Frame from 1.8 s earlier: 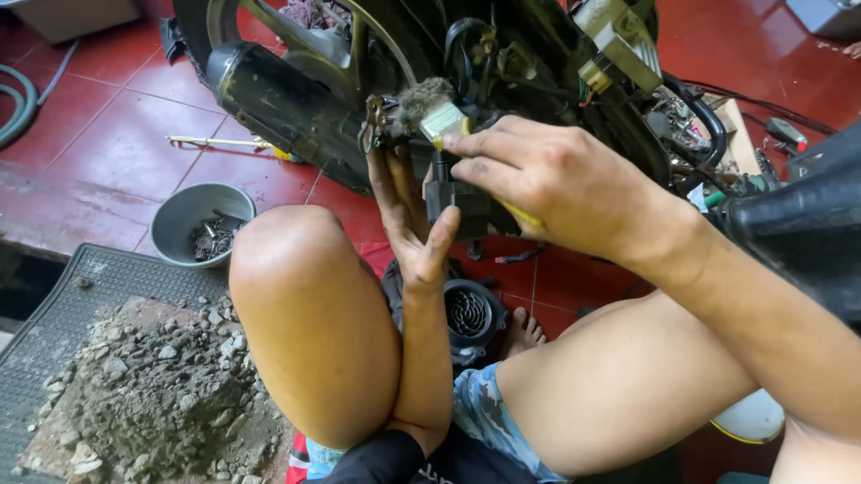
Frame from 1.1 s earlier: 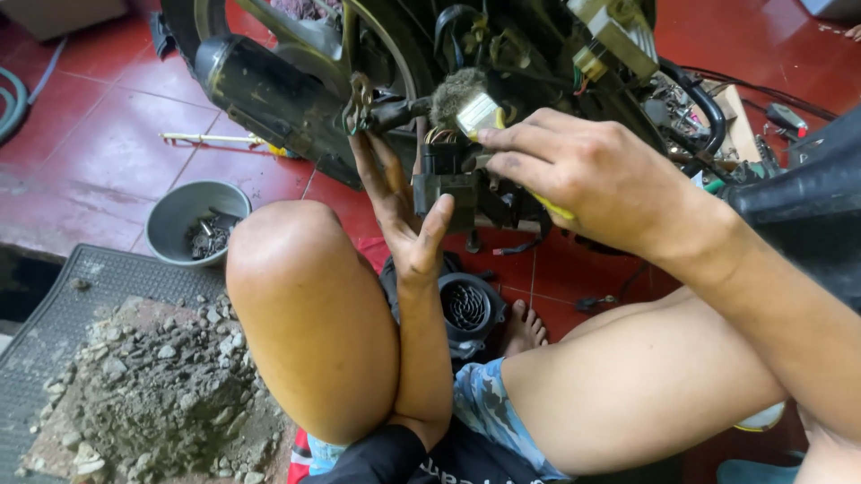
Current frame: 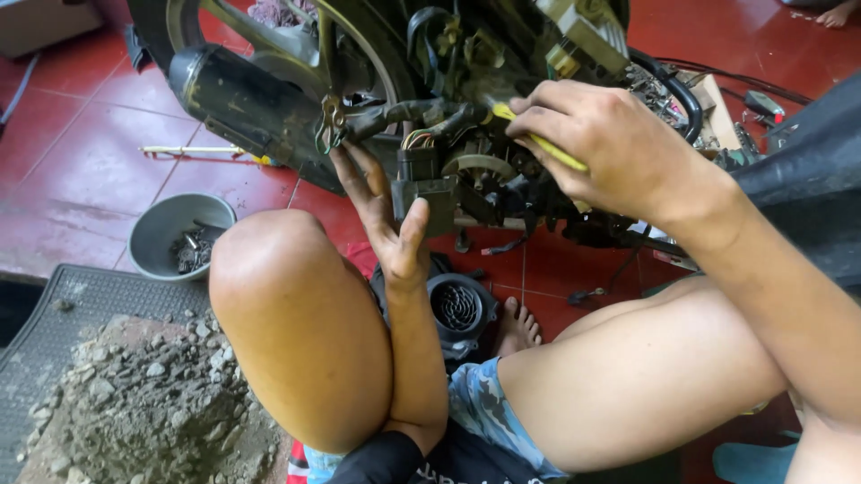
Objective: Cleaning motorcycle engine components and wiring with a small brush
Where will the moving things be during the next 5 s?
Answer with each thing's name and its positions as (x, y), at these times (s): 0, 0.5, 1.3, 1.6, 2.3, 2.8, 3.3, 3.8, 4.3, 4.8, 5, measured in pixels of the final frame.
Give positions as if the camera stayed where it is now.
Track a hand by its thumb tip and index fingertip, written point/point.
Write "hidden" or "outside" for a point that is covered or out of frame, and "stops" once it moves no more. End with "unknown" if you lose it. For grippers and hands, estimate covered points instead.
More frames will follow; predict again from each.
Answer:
yellow-handled paintbrush: (519, 122) (533, 130) (536, 135) (540, 126) (541, 122) (537, 125) (549, 127) (541, 125) (543, 103) (550, 101) (551, 100)
left hand: (422, 210)/(341, 148) (419, 202)/(349, 144) (416, 197)/(370, 139) (418, 196)/(372, 138) (415, 196)/(373, 139) (414, 198)/(372, 139) (416, 199)/(376, 139) (416, 202)/(374, 142) (414, 200)/(373, 152) stops
right hand: (531, 139)/(519, 124) (543, 155)/(530, 138) (535, 154)/(525, 138) (542, 139)/(531, 122) (543, 138)/(530, 124) (542, 148)/(525, 129) (551, 141)/(537, 127) (543, 142)/(530, 128) (550, 129)/(531, 106) (553, 117)/(539, 97) (555, 115)/(542, 99)

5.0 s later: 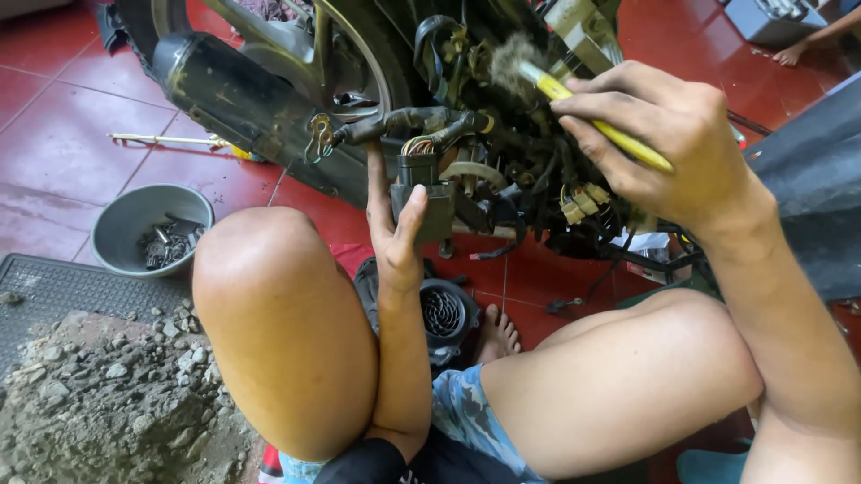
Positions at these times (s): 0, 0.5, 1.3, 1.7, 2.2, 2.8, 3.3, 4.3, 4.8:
yellow-handled paintbrush: (572, 104) (548, 86) (566, 98) (568, 105) (555, 125) (571, 104) (563, 143) (559, 129) (547, 135)
right hand: (574, 120)/(564, 102) (546, 105)/(534, 86) (568, 113)/(557, 97) (572, 125)/(556, 110) (565, 154)/(540, 128) (575, 127)/(556, 113) (566, 160)/(545, 146) (556, 148)/(548, 134) (547, 153)/(537, 136)

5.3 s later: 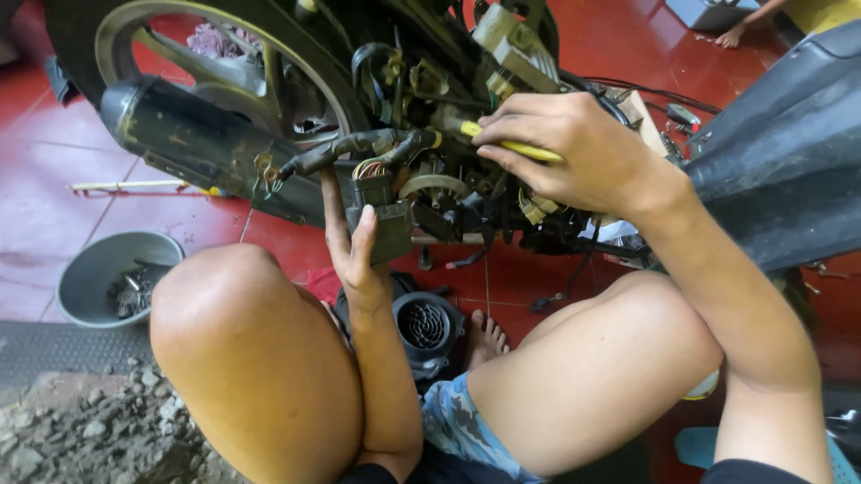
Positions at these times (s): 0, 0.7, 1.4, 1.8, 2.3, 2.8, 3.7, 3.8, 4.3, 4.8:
yellow-handled paintbrush: (491, 136) (491, 138) (493, 138) (486, 137) (489, 132) (498, 135) (463, 186) (457, 179) (454, 162) (450, 174)
right hand: (490, 156)/(480, 142) (489, 156)/(481, 142) (495, 154)/(486, 141) (488, 153)/(479, 140) (485, 150)/(480, 138) (502, 151)/(490, 136) (468, 201)/(458, 188) (459, 194)/(444, 183) (453, 175)/(445, 164) (450, 188)/(438, 174)

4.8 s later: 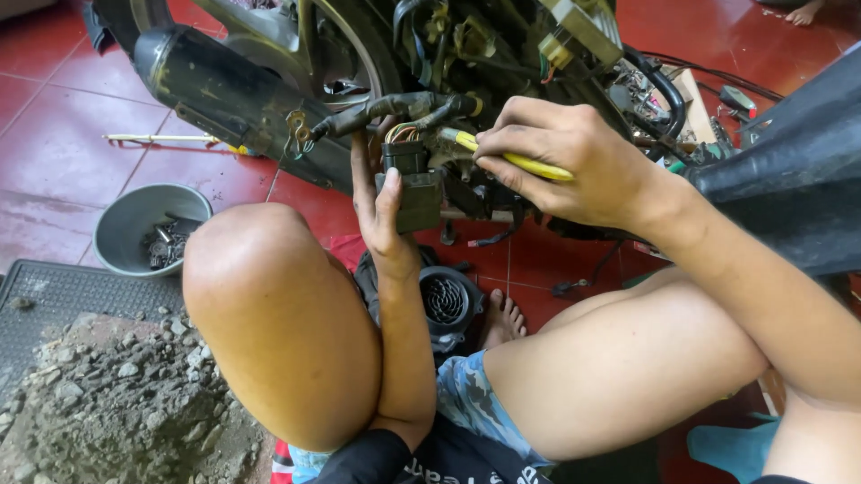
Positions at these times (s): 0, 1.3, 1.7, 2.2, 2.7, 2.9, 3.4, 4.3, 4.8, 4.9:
yellow-handled paintbrush: (491, 151) (535, 120) (538, 122) (538, 122) (543, 115) stops
right hand: (490, 166)/(478, 150) (533, 141)/(528, 128) (531, 141)/(524, 124) (536, 135)/(526, 123) (535, 130)/(529, 120) (537, 129)/(533, 118) (544, 125)/(542, 112) (539, 131)/(532, 114) stops

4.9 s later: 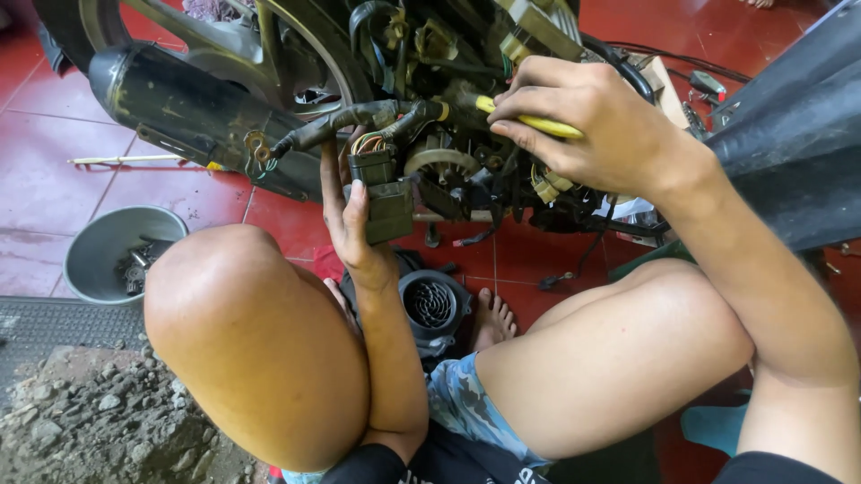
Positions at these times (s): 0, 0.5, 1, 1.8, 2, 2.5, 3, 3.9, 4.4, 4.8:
yellow-handled paintbrush: (509, 112) (510, 110) (510, 111) (509, 114) (511, 111) (510, 114) (513, 110) (566, 105) (553, 108) (537, 115)
right hand: (503, 129)/(495, 117) (503, 128)/(495, 112) (505, 126)/(501, 115) (510, 129)/(502, 116) (502, 127)/(496, 113) (508, 130)/(502, 116) (509, 124)/(506, 116) (551, 110)/(554, 101) (543, 123)/(535, 105) (530, 129)/(524, 117)

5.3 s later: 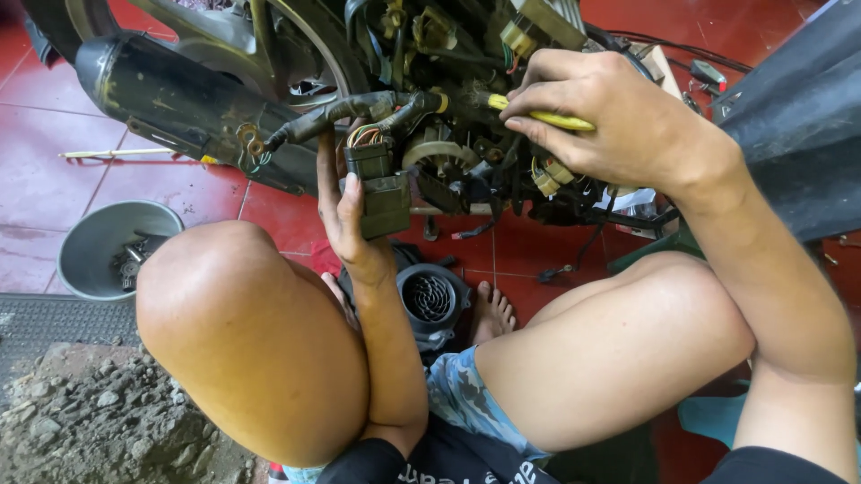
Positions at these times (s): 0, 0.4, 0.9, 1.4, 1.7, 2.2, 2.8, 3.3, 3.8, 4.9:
yellow-handled paintbrush: (521, 108) (529, 109) (554, 102) (525, 111) (528, 110) (561, 115) (535, 105) (545, 113) (510, 170) (517, 124)
left hand: (353, 186)/(330, 129) (353, 186)/(330, 129) (356, 190)/(329, 127) (354, 185)/(336, 130) (351, 185)/(333, 131) (353, 189)/(334, 132) (354, 185)/(338, 128) (351, 186)/(333, 131) (370, 203)/(326, 137) (370, 170)/(383, 134)
right hand: (520, 126)/(509, 111) (528, 125)/(516, 113) (547, 122)/(536, 102) (523, 125)/(513, 113) (526, 126)/(515, 112) (553, 135)/(540, 111) (528, 119)/(522, 107) (542, 125)/(533, 111) (502, 175)/(509, 164) (510, 135)/(502, 125)

